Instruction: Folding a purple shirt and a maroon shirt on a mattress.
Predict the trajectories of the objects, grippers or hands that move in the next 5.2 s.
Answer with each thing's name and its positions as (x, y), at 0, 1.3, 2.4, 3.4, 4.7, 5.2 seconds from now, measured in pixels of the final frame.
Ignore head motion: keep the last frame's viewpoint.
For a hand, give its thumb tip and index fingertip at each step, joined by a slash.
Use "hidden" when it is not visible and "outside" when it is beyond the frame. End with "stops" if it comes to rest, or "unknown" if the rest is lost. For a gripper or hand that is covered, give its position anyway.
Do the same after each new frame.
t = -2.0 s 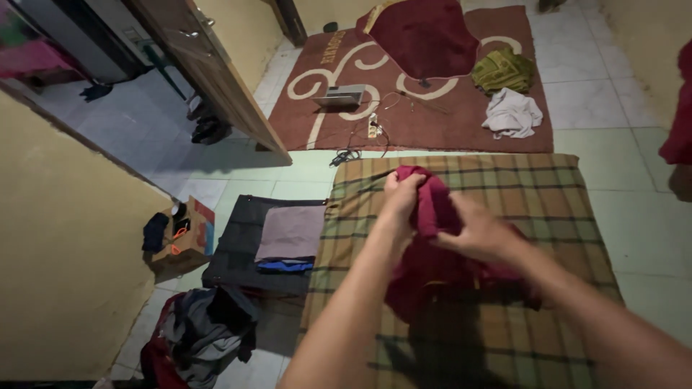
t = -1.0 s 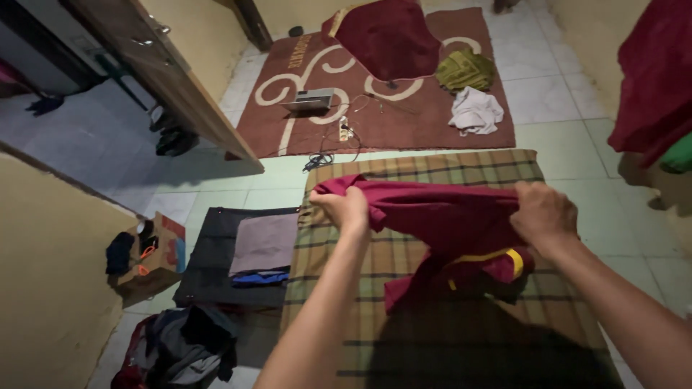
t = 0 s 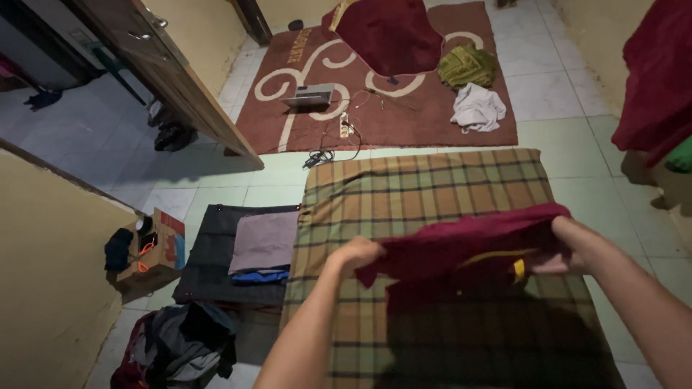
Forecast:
maroon polo shirt with yellow trim: (467, 251) (409, 44) (430, 220) (431, 263) stops
left hand: (387, 257)/(385, 262) (257, 23)/(270, 18) (359, 269)/(348, 263) (359, 361)/(349, 356) outside/(392, 383) outside/(374, 385)
right hand: (537, 216)/(531, 226) (539, 9)/(524, 17) (526, 269)/(529, 276) (527, 385)/(517, 372) outside outside

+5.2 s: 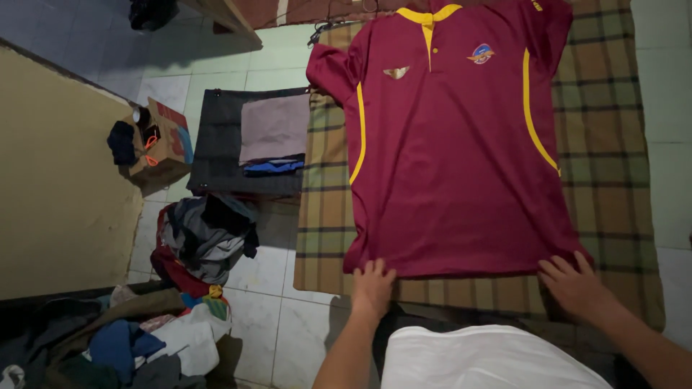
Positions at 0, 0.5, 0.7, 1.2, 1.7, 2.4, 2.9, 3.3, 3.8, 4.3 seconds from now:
maroon polo shirt with yellow trim: (454, 146) (450, 145) (453, 146) (451, 149) (453, 150) (465, 140) (465, 140) (465, 140) (465, 140) (470, 138)
left hand: (385, 297)/(391, 270) (375, 279)/(364, 262) (370, 278)/(358, 261) (350, 260)/(349, 261) (348, 274)/(342, 274) (388, 230)/(384, 202) (402, 183)/(397, 152) (395, 158)/(388, 133) (387, 124)/(379, 99) (323, 94)/(316, 99)
right hand: (558, 290)/(543, 273) (556, 288)/(538, 273) (563, 297)/(548, 274) (564, 274)/(562, 262) (585, 274)/(588, 274) (500, 221)/(501, 195) (461, 173)/(458, 143) (453, 183)/(453, 141) (442, 197)/(458, 144) (444, 202)/(457, 151)

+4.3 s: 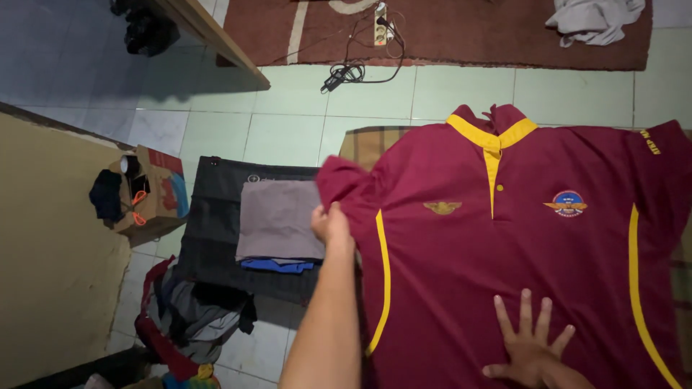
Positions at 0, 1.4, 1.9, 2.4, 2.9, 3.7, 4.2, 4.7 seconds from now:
maroon polo shirt with yellow trim: (508, 265) (507, 270) (493, 260) (490, 258) (490, 259) (484, 258) (475, 257) (478, 268)
left hand: (336, 201)/(327, 201) (490, 321)/(450, 263) (486, 319)/(448, 260) (487, 319)/(448, 261) (486, 316)/(449, 260) (487, 320)/(446, 263) (483, 318)/(441, 261) (490, 317)/(448, 262)
right hand: (483, 376)/(498, 300) (525, 274)/(536, 239) (656, 230)/(671, 222) (668, 207)/outside outside (682, 223)/outside outside outside

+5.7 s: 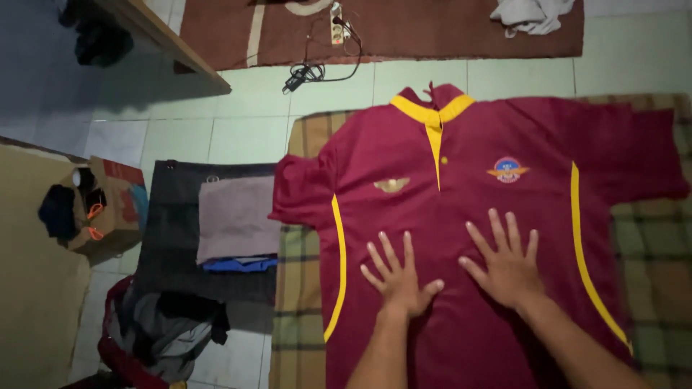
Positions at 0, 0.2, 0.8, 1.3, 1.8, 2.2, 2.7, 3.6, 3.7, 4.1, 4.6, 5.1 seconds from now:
maroon polo shirt with yellow trim: (460, 243) (460, 243) (460, 243) (460, 243) (460, 243) (460, 243) (433, 259) (445, 260) (450, 268) (446, 241) (450, 219) (448, 208)
left hand: (446, 286)/(405, 234) (438, 283)/(399, 231) (353, 338)/(331, 311) outside/(346, 357) outside/(349, 383) outside/(343, 384) outside/(331, 380) (342, 377)/(346, 360) outside/(360, 373) (338, 336)/(338, 333) (308, 252)/(293, 236) (337, 306)/(310, 277)
right hand: (463, 262)/(470, 222) (466, 277)/(476, 239) (548, 379)/(567, 344) outside/(557, 369) outside outside outside outside outside (607, 342)/(594, 336) (638, 246)/(651, 223) (570, 301)/(598, 264)

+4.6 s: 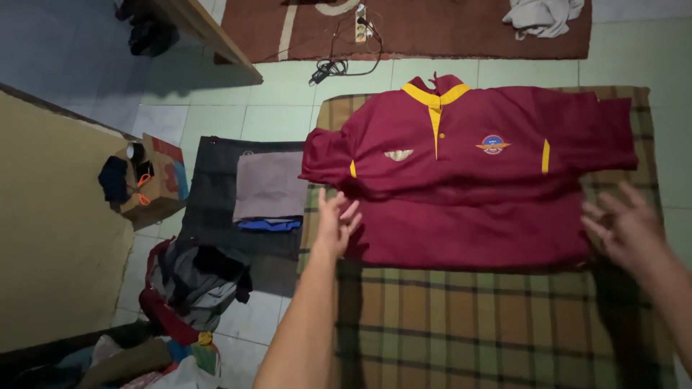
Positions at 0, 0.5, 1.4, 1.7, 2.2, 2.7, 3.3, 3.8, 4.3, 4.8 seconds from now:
maroon polo shirt with yellow trim: (456, 182) (456, 176) (457, 196) (456, 234) (459, 245) (458, 245) (459, 248) (462, 241) (460, 243) (467, 249)
left hand: (340, 198)/(327, 189) (358, 250)/(337, 225) (342, 249)/(338, 252) (338, 287)/(336, 294) (355, 266)/(344, 244) (378, 263)/(373, 236) (372, 253)/(368, 243) (350, 231)/(343, 229) (326, 224)/(298, 217) (335, 218)/(323, 216)
right hand: (602, 199)/(615, 184) (553, 258)/(579, 228) (578, 276)/(585, 293) (580, 325)/(589, 336) (578, 280)/(596, 257) (553, 266)/(566, 236) (572, 269)/(575, 271) (598, 240)/(604, 230) (610, 220)/(638, 212) (621, 222)/(637, 214)

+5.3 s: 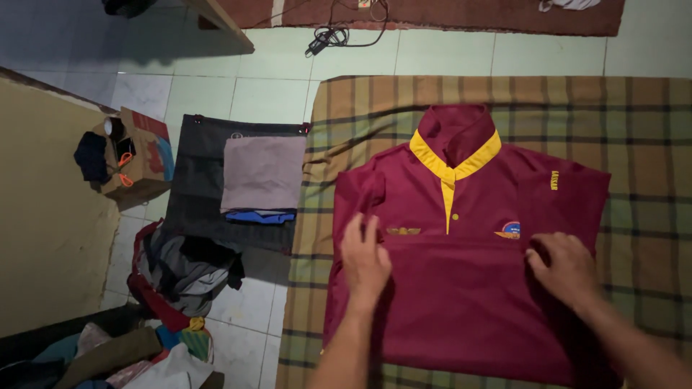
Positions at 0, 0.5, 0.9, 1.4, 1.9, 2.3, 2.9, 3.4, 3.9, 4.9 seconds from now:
maroon polo shirt with yellow trim: (470, 254) (467, 248) (467, 253) (467, 253) (467, 253) (467, 253) (457, 244) (457, 240) (460, 242) (472, 238)
left hand: (378, 246)/(372, 218) (362, 199)/(344, 176) (352, 207)/(335, 183) (380, 296)/(373, 269) (363, 338)/(353, 308) (329, 343)/(330, 310) (324, 331)/(323, 324) (329, 321)/(324, 308) (336, 327)/(325, 345) (323, 219)/(325, 217)
right hand: (530, 252)/(536, 238) (543, 190)/(558, 162) (574, 214)/(602, 193) (535, 316)/(541, 282) (549, 358)/(549, 324) (555, 370)/(556, 323) (574, 355)/(588, 336) (574, 348)/(596, 339) (579, 344)/(604, 339) (659, 234)/(652, 248)

